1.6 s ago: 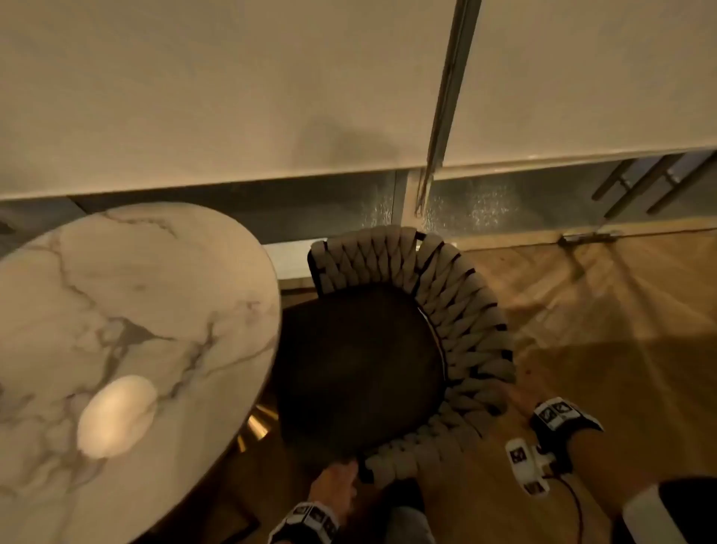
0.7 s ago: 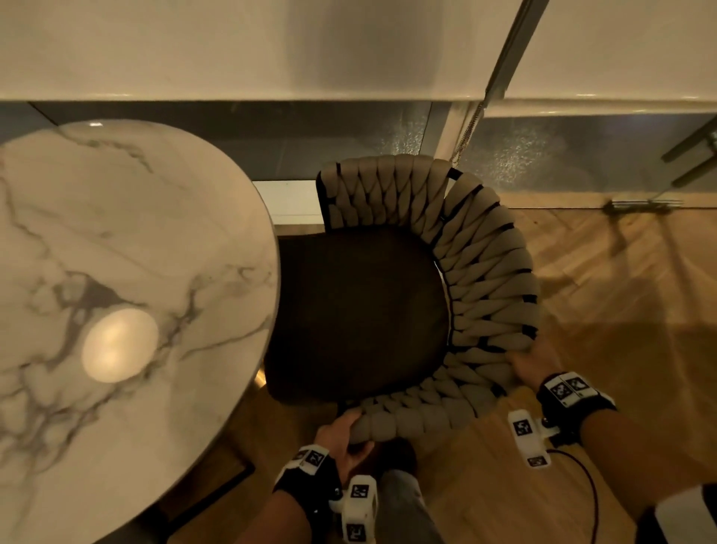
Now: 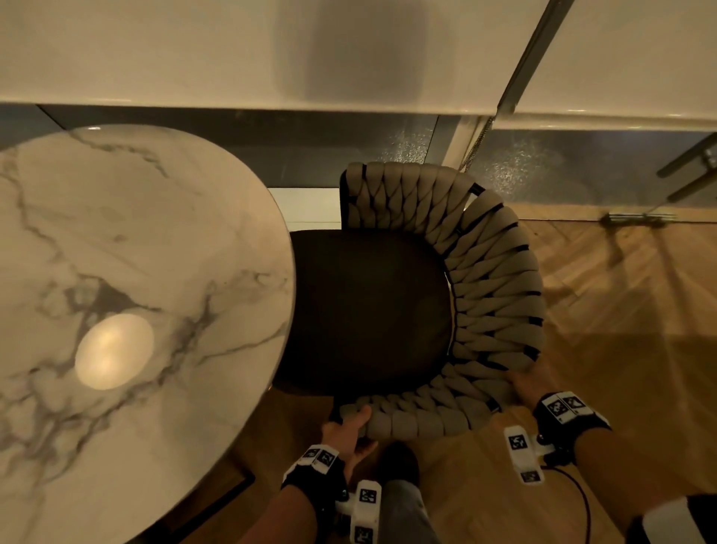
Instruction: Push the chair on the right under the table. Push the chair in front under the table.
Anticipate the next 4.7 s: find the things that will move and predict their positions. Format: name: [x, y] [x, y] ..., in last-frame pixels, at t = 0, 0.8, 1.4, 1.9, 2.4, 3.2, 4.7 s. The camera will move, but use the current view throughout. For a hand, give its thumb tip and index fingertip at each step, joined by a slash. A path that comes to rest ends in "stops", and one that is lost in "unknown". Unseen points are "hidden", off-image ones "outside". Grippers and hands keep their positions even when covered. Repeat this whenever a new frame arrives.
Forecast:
left hand: [370, 411]/[356, 416] outside outside outside outside outside outside
right hand: [501, 364]/[497, 354] [416, 524]/[407, 516] outside outside outside outside outside

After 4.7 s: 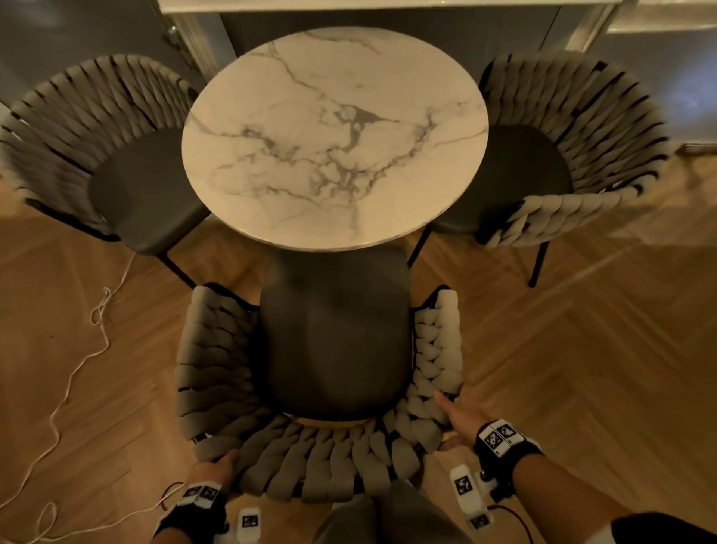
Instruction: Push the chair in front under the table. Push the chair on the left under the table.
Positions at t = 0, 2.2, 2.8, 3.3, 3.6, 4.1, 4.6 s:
grey woven chair: [325, 370] [349, 318] stops
grey woven chair: [112, 163] [112, 163] [112, 163] [119, 154] [126, 159] [137, 157] [153, 174]

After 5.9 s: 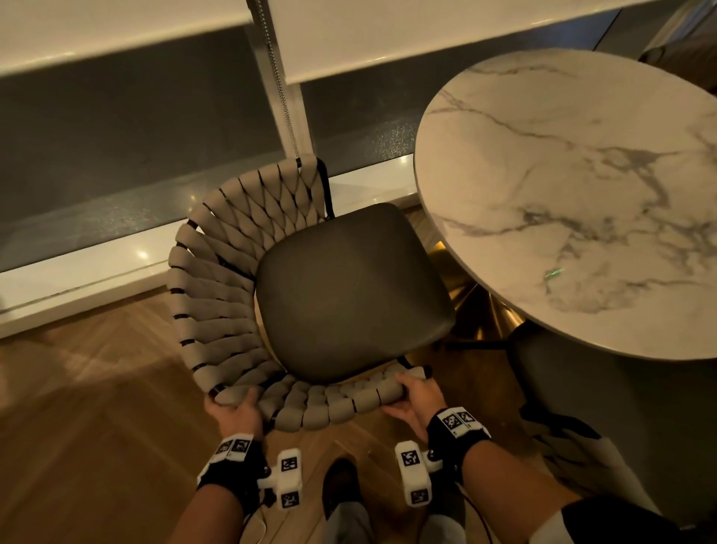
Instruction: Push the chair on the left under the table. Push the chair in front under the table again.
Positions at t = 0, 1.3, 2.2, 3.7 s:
grey woven chair: [308, 294] [321, 272] [338, 257] [350, 282]
left hand: [257, 392]/[212, 395] [263, 361]/[222, 360] [291, 337]/[250, 341] [529, 507]/[536, 506]
right hand: [394, 379]/[400, 376] [398, 352]/[404, 354] [422, 335]/[426, 337] [625, 479]/[614, 480]

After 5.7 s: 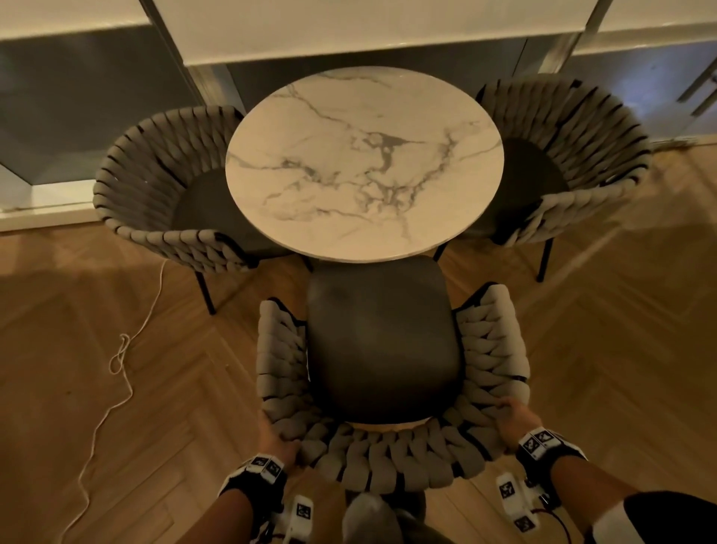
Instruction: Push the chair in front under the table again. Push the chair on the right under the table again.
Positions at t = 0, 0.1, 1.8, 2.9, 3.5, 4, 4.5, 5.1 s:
grey woven chair: [389, 376] [394, 374] [393, 368] [473, 238] stops
right hand: [498, 413]/[499, 407] [500, 412]/[502, 407] [490, 406]/[500, 403] [716, 247]/[707, 246] [666, 186]/[661, 175] [621, 180]/[611, 170] [615, 193]/[611, 190] [625, 207]/[618, 200]

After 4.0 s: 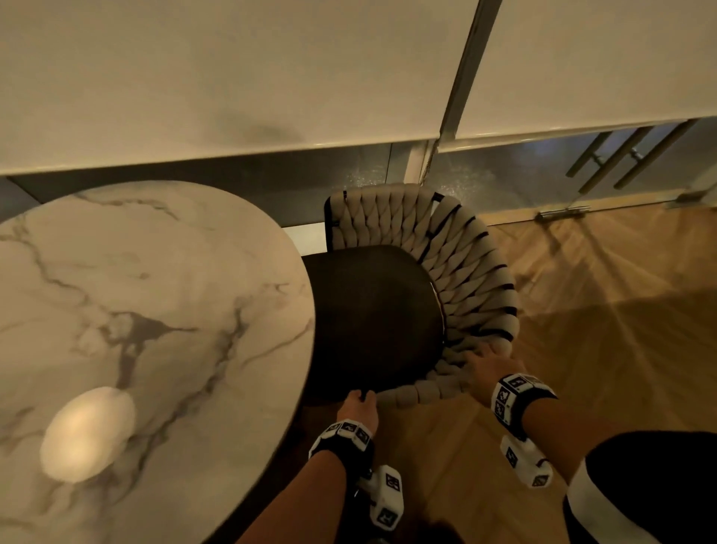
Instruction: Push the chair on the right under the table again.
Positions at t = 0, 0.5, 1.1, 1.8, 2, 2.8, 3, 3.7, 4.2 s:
left hand: [373, 390]/[363, 393] [392, 392]/[377, 392] [393, 408]/[378, 404] [383, 398]/[381, 407] [381, 388]/[379, 398] [377, 401]/[375, 396] [378, 404]/[376, 399] [363, 402]/[363, 398] [366, 398]/[363, 398]
right hand: [467, 385]/[461, 355] [465, 394]/[466, 377] [478, 413]/[475, 390] [486, 377]/[493, 366] [482, 366]/[490, 356] [478, 375]/[488, 364] [478, 376]/[485, 366] [462, 373]/[470, 362] [460, 368]/[471, 358]

